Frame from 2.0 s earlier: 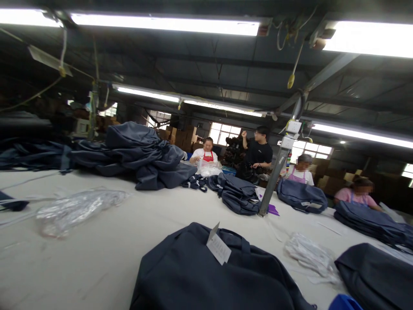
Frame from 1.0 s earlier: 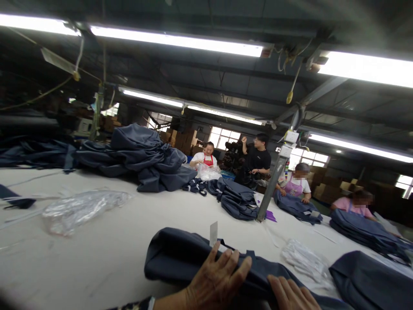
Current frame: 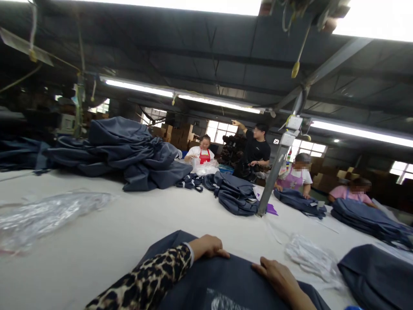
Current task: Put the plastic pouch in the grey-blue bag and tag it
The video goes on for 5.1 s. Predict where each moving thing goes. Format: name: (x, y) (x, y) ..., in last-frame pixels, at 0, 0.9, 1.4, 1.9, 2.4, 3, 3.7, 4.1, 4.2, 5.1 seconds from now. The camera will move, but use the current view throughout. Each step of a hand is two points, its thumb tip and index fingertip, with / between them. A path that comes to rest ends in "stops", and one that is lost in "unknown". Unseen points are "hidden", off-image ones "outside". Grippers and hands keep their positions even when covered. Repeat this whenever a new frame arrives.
grey-blue bag: (229, 282) (214, 276) (213, 272) (220, 286) outside outside outside outside outside (234, 308)
left hand: (230, 255)/(217, 255) (226, 257)/(223, 250) (223, 290)/(228, 268) (223, 286)/(226, 261) outside outside outside outside (215, 298)/outside outside

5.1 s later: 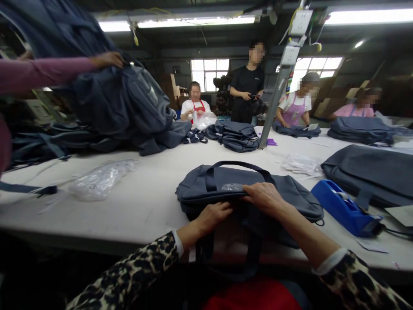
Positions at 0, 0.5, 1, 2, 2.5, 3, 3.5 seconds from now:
grey-blue bag: (247, 198) (246, 201) (246, 195) (236, 194) (244, 193) (243, 197) (248, 196)
left hand: (228, 212)/(238, 207) (245, 223)/(253, 212) (251, 200)/(253, 202) (248, 203)/(250, 204) (240, 190)/(244, 189) (237, 212)/(246, 206) (227, 202)/(230, 204)
right hand: (244, 196)/(246, 194) (265, 204)/(263, 204) (268, 235)/(262, 222) (292, 214)/(290, 221) (304, 226)/(300, 234) (301, 216)/(298, 218) (289, 228)/(284, 209)

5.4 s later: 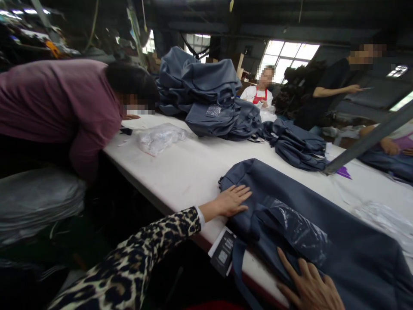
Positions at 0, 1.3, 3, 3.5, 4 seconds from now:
grey-blue bag: (303, 234) (302, 242) (275, 218) (313, 227) (277, 219)
left hand: (251, 209)/(255, 197) (294, 220)/(294, 210) (298, 224)/(296, 223) unknown
right hand: (289, 286)/(279, 258) (317, 244)/(313, 230) (304, 248)/(300, 242) (307, 263)/(317, 243) (302, 259)/(307, 242)

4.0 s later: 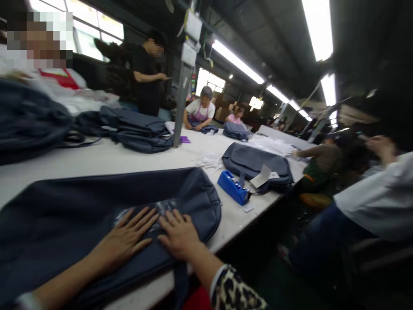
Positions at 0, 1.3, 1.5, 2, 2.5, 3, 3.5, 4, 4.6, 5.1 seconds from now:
grey-blue bag: (116, 232) (149, 214) (151, 195) (180, 254) (175, 228) (160, 234) (156, 222) stops
bunch of paper hang tags: outside outside outside outside outside (141, 203) (144, 207) (146, 212) (127, 220) (127, 223)
right hand: (158, 239)/(160, 218) (164, 309)/(163, 308) (178, 273)/(178, 275) (184, 231)/(185, 228) (169, 220)/(164, 211) (169, 202)/(170, 204) (151, 194)/(148, 184) unknown

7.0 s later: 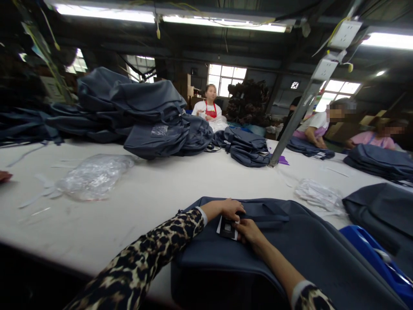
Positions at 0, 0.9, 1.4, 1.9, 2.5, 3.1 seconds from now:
grey-blue bag: (265, 251) (265, 251) (265, 251) (265, 251) (272, 261) (260, 256)
bunch of paper hang tags: (228, 227) (229, 222) (230, 221) (230, 223) (227, 203) (227, 203)
left hand: (238, 221)/(244, 218) (236, 186)/(236, 193) (236, 197)/(236, 191) (237, 212)/(234, 193) (220, 268)/(223, 259) (204, 270)/(227, 262)
right hand: (231, 224)/(233, 229) (232, 224)/(240, 226) (233, 187)/(236, 193) (245, 222)/(242, 210) (277, 285)/(268, 276) (339, 298)/(305, 275)

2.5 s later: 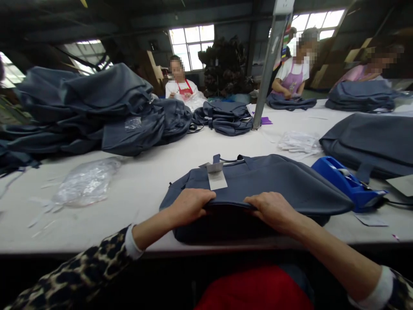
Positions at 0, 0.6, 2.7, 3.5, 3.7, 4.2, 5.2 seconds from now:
grey-blue bag: (248, 196) (241, 197) (214, 190) (214, 190) (214, 190) (214, 190) (243, 172)
bunch of paper hang tags: (216, 175) (216, 175) (216, 175) (216, 175) (208, 172) (208, 171) (327, 73)
left hand: (210, 213)/(211, 207) (201, 220)/(218, 210) (248, 212)/(245, 192) (247, 205)/(245, 186) (239, 197)/(239, 191) (233, 188)/(222, 173) unknown
right hand: (256, 211)/(250, 208) (304, 207)/(279, 200) (277, 209)/(265, 198) (231, 164)/(231, 152) (218, 177)/(210, 173) (233, 164)/(230, 162) (249, 165)/(252, 162)

